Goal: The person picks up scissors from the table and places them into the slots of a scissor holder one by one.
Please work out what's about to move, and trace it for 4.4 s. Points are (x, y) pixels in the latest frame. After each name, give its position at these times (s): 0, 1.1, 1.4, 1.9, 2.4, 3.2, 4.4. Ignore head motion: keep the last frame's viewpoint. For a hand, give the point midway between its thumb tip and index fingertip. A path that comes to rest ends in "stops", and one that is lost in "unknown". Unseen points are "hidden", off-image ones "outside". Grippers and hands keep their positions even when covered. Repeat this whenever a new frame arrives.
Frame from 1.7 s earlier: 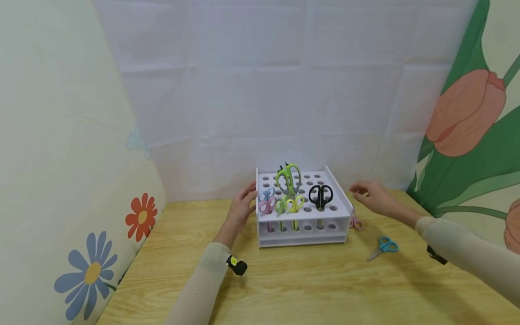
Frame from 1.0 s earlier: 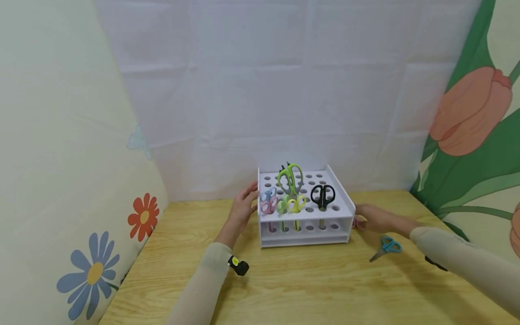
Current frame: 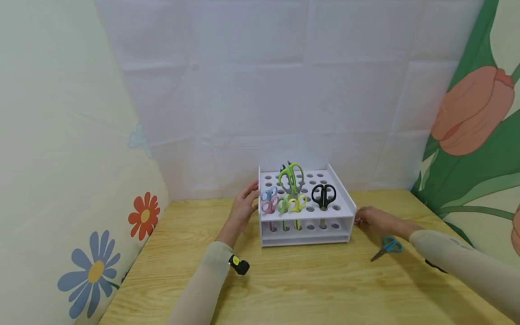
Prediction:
pink scissors: (357, 221) (358, 222) (358, 221) (358, 220) (360, 221) (371, 218) (367, 170)
right hand: (348, 224) (348, 221) (348, 221) (348, 219) (350, 221) (352, 211) (354, 163)

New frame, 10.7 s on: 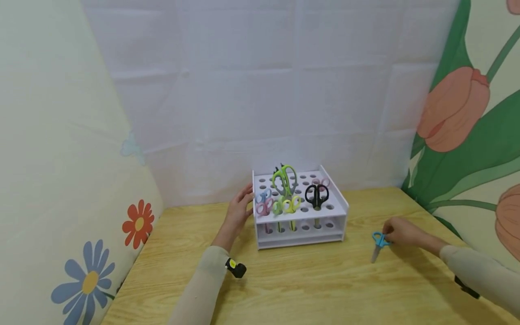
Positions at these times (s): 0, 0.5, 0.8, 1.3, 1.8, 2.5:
blue-handled scissors: (379, 244) (381, 243) (380, 235) (381, 224) (382, 193) (360, 159)
right hand: (376, 239) (378, 236) (379, 228) (382, 216) (385, 187) (365, 153)

